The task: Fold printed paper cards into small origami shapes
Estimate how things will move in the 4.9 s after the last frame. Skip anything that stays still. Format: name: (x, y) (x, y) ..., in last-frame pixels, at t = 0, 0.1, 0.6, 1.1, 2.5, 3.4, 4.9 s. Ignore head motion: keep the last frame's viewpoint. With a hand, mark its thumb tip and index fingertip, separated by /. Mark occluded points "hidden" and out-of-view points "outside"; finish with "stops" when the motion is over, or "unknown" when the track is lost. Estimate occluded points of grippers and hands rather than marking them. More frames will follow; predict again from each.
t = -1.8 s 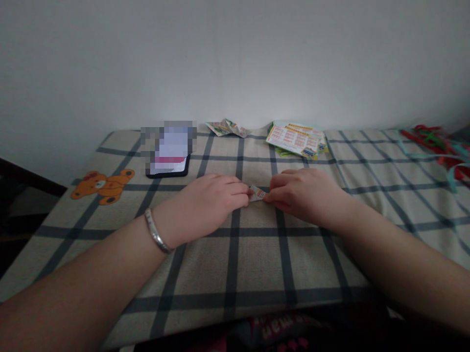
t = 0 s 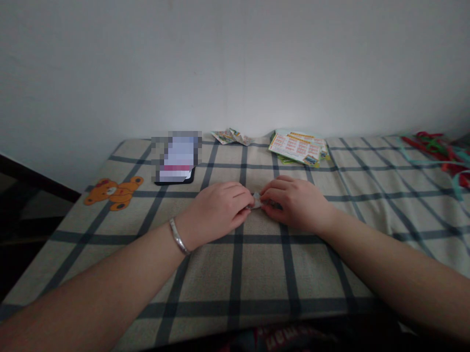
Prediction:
left hand: (250, 209)/(250, 207) (250, 209)/(250, 207) (248, 204)/(250, 200) (251, 199)/(248, 200) (250, 197)/(250, 196) (253, 203)/(256, 190) (248, 210)/(253, 210)
right hand: (264, 206)/(263, 203) (265, 205)/(263, 203) (265, 202)/(264, 202) (267, 204)/(260, 205) (263, 204)/(259, 202) (261, 202)/(259, 194) (262, 205)/(255, 207)

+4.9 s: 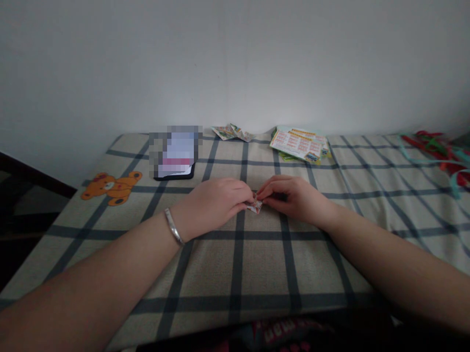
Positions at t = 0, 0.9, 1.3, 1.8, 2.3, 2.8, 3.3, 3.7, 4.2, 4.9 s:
small folded paper origami: (254, 204) (254, 204) (254, 202) (254, 202) (257, 202) (262, 195) (262, 201) (261, 200) (257, 195) (251, 190)
left hand: (249, 206)/(255, 206) (248, 203)/(251, 206) (249, 201)/(252, 190) (251, 204)/(249, 194) (252, 197)/(251, 197) (253, 193)/(253, 192) (259, 202)/(256, 204) (257, 200)/(249, 203) (254, 198)/(250, 196) (246, 195)/(240, 197)
right hand: (264, 201)/(256, 203) (257, 207)/(257, 198) (256, 207)/(258, 196) (255, 213)/(259, 200) (257, 211)/(262, 207) (265, 200)/(265, 199) (266, 200)/(266, 205) (260, 203)/(263, 204) (262, 198)/(265, 198) (257, 195)/(257, 196)

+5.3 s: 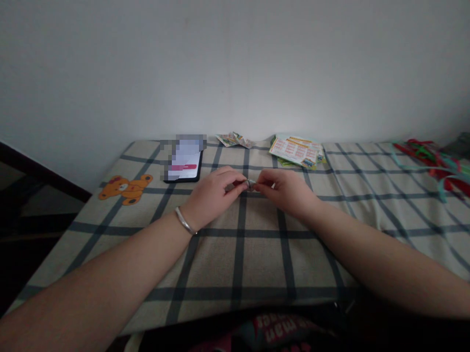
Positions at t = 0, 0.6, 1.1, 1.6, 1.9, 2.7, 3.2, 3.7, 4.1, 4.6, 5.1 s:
small folded paper origami: (250, 185) (251, 189) (251, 191) (252, 191) (251, 191) (248, 188) (251, 188) (251, 194) stops
left hand: (245, 186)/(246, 186) (248, 191)/(247, 192) (248, 193)/(248, 193) (246, 193)/(248, 194) (246, 191)/(248, 193) (238, 188)/(243, 186) (244, 188)/(247, 189) stops
right hand: (255, 186)/(261, 191) (256, 191)/(255, 192) (255, 194)/(254, 194) (257, 194)/(254, 195) (258, 195)/(255, 194) (259, 191)/(256, 192) (258, 189)/(257, 189) (262, 192)/(259, 192) (266, 188)/(258, 188) (261, 195)/(260, 191) (254, 195)/(255, 193)

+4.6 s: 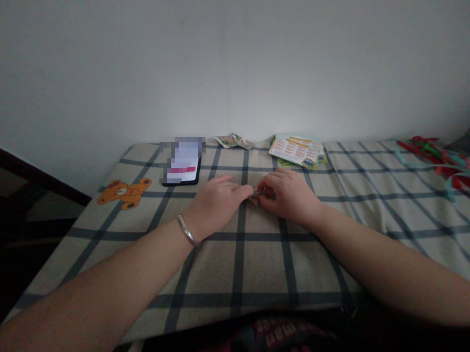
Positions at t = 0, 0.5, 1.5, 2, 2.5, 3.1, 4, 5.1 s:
small folded paper origami: (255, 198) (253, 196) (251, 195) (253, 195) (253, 192) (248, 183) (247, 187) (247, 191)
left hand: (244, 196)/(247, 198) (245, 194)/(246, 195) (243, 196)/(245, 198) (243, 197)/(244, 198) (242, 193)/(241, 194) (239, 185)/(235, 183) (247, 192)/(236, 190) (247, 192)/(245, 188)
right hand: (261, 197)/(261, 194) (254, 198)/(255, 196) (257, 196)/(251, 196) (260, 195)/(260, 196) (259, 189)/(255, 192) (257, 190)/(255, 184) (254, 193)/(256, 192) (253, 194)/(254, 194)

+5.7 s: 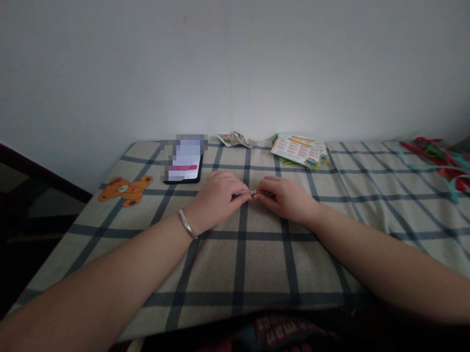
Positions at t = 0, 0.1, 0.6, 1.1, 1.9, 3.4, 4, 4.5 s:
small folded paper origami: (250, 194) (251, 193) (254, 193) (254, 193) (254, 195) (246, 184) (247, 189) (247, 178)
left hand: (251, 197)/(246, 200) (251, 197)/(246, 199) (248, 195)/(240, 198) (242, 193)/(231, 195) (250, 198)/(243, 199) (237, 188)/(242, 179) (240, 186)/(242, 180) (233, 183)/(234, 170)
right hand: (256, 197)/(259, 200) (256, 197)/(262, 203) (260, 200)/(271, 206) (263, 198)/(278, 205) (258, 198)/(262, 199) (263, 191)/(259, 191) (258, 194)/(250, 187) (264, 185)/(260, 183)

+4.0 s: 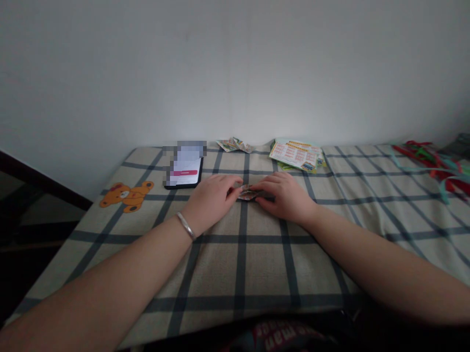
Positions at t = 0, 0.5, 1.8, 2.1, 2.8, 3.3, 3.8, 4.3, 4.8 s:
small folded paper origami: (247, 193) (247, 182) (246, 148) stops
printed paper card with yellow stripe: (295, 154) (295, 154) (295, 154) (295, 154) (293, 150) (293, 154) (269, 170) (260, 182) (262, 181)
left hand: (240, 190)/(242, 184) (234, 187)/(234, 175) (239, 194)/(240, 192) (239, 193)/(239, 191) (238, 195)/(240, 192) (238, 195)/(241, 193) (238, 195)/(242, 177) (241, 199)/(243, 197) (246, 202)/(242, 201)
right hand: (257, 198)/(250, 191) (263, 189)/(259, 187) (255, 156)/(248, 148) (271, 162)/(266, 146) (291, 165)/(292, 160) (295, 165)/(296, 165) (285, 177)/(283, 179) (277, 189)/(271, 191) (267, 204)/(263, 200)

